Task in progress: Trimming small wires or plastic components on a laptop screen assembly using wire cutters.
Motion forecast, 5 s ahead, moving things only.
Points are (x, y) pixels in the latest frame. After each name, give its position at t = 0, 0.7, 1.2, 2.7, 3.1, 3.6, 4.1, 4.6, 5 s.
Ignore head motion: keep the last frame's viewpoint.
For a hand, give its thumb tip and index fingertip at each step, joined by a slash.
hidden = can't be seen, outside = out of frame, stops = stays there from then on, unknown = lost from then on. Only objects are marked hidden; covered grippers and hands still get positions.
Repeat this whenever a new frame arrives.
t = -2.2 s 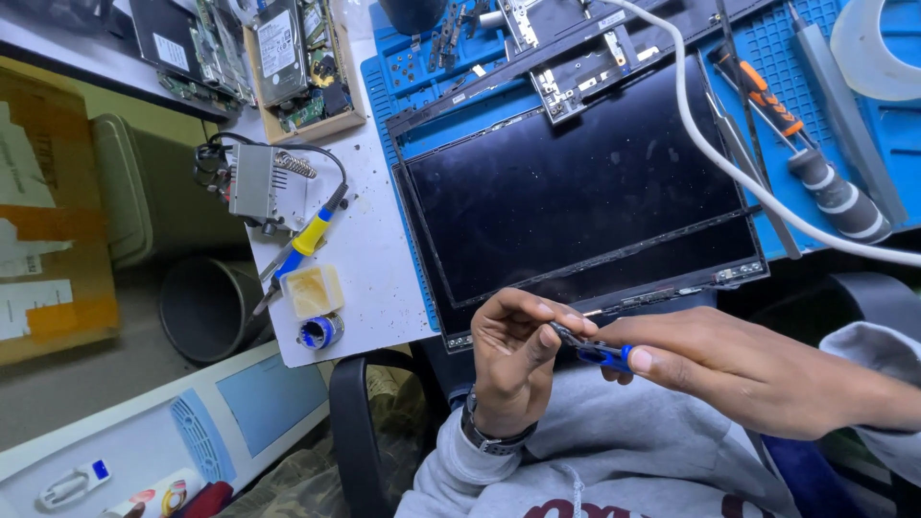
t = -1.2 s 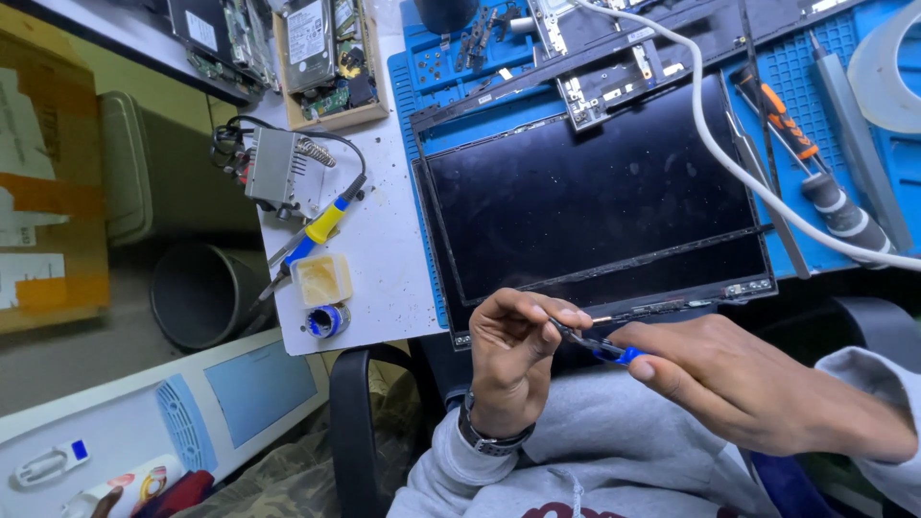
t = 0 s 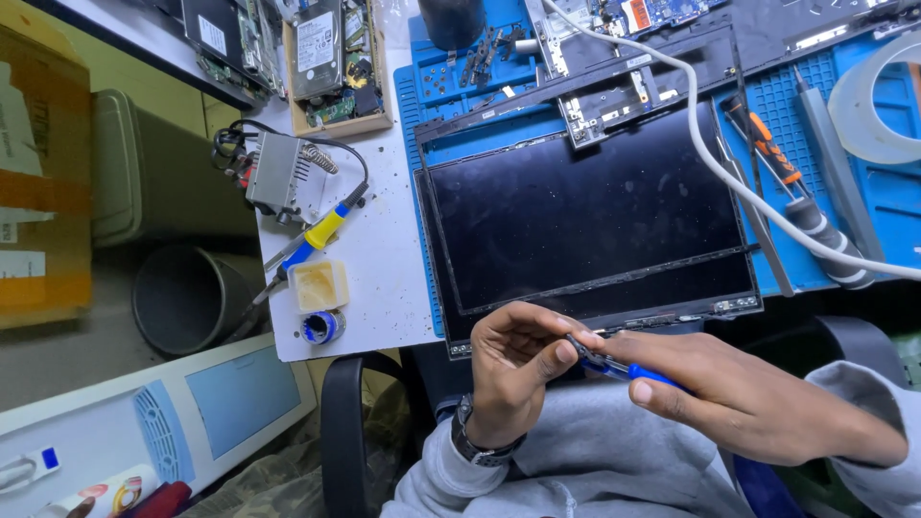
blue-handled wire cutters: (627, 371) (632, 373) (636, 386) (628, 383) (634, 378) (631, 379) (637, 383) (631, 385) (620, 392)
small black plastic piece: (573, 341) (579, 344) (573, 352) (572, 356) (574, 351) (579, 351) (573, 354) (569, 356) (518, 333)
left hand: (575, 348)/(569, 330) (578, 348)/(573, 332) (573, 359)/(576, 332) (562, 361)/(570, 343) (569, 356)/(576, 334) (577, 356)/(573, 341) (569, 358)/(573, 341) (564, 363)/(570, 342) (517, 339)/(523, 323)
right hand: (628, 389)/(578, 342) (620, 386)/(585, 350) (622, 400)/(589, 346) (610, 395)/(580, 382) (616, 392)/(593, 375) (611, 388)/(585, 382) (618, 399)/(618, 384) (613, 398)/(609, 400) (607, 405)/(562, 363)

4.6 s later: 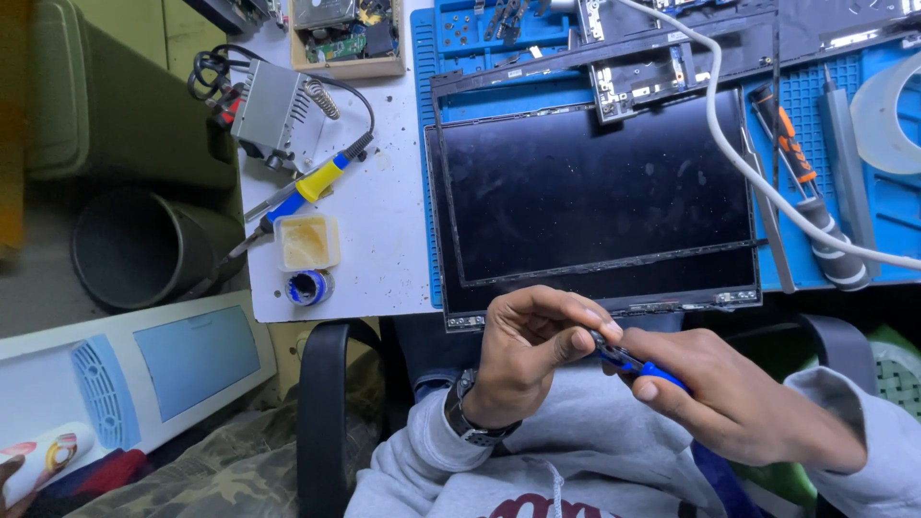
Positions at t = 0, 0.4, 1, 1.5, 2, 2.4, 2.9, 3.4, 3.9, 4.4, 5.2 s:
small black plastic piece: (594, 335) (543, 308) (581, 323) (595, 330) (595, 326) (593, 331) (602, 343) stops
left hand: (590, 342)/(594, 322) (543, 314)/(547, 298) (587, 330)/(593, 312) (601, 341)/(604, 321) (598, 333)/(600, 318) (595, 339)/(600, 322) (598, 345)/(603, 331) (605, 346)/(615, 321) (605, 345)/(612, 330) (607, 339)/(618, 328) (603, 346)/(614, 332)
right hand: (628, 381)/(614, 383) (625, 388)/(569, 343) (639, 380)/(590, 329) (637, 369)/(582, 338) (628, 374)/(607, 351) (632, 380)/(611, 348) (625, 398)/(590, 346) (640, 386)/(603, 323) (639, 395)/(596, 327) (638, 385)/(593, 335) (648, 376)/(591, 335)

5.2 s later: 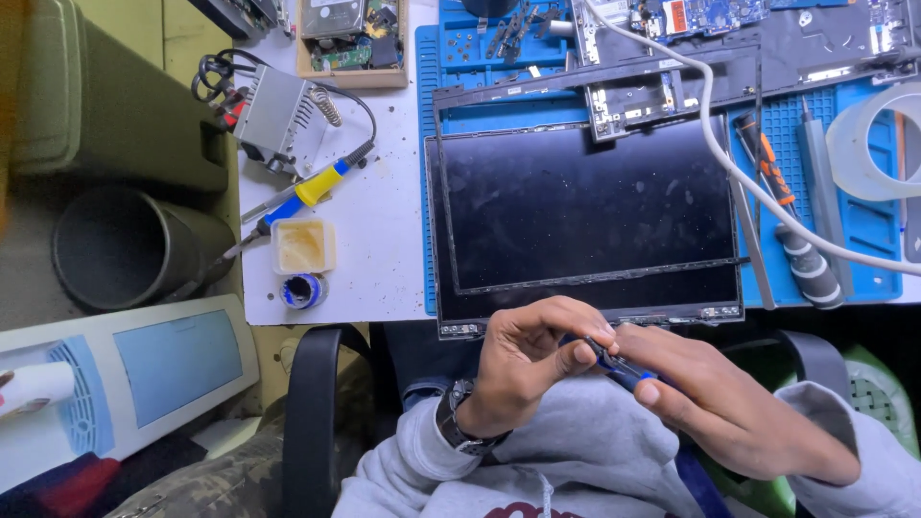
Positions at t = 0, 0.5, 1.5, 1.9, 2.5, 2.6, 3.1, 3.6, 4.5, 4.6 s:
blue-handled wire cutters: (636, 376) (642, 371) (628, 396) (743, 380) (728, 359) (730, 355) (710, 374) (691, 359) (655, 382) (643, 371)
small black plastic piece: (594, 347) (604, 348) (633, 346) (644, 346) (667, 350) (669, 348) (664, 351) hidden hidden hidden
left hand: (592, 352)/(602, 340) (603, 353)/(609, 345) (500, 325)/(502, 313) (635, 348)/(643, 322) (663, 347)/(671, 337) (666, 350)/(668, 342) (657, 339)/(658, 340) (668, 342)/(659, 334) (614, 341)/(617, 342) (612, 336)/(612, 338)
right hand: (635, 383)/(579, 344) (638, 379)/(587, 355) (630, 419)/(592, 366) (684, 376)/(677, 358) (680, 353)/(667, 345) (681, 353)/(670, 341) (667, 357)/(668, 345) (670, 336)/(662, 331) (629, 371)/(638, 339) (617, 363)/(629, 335)

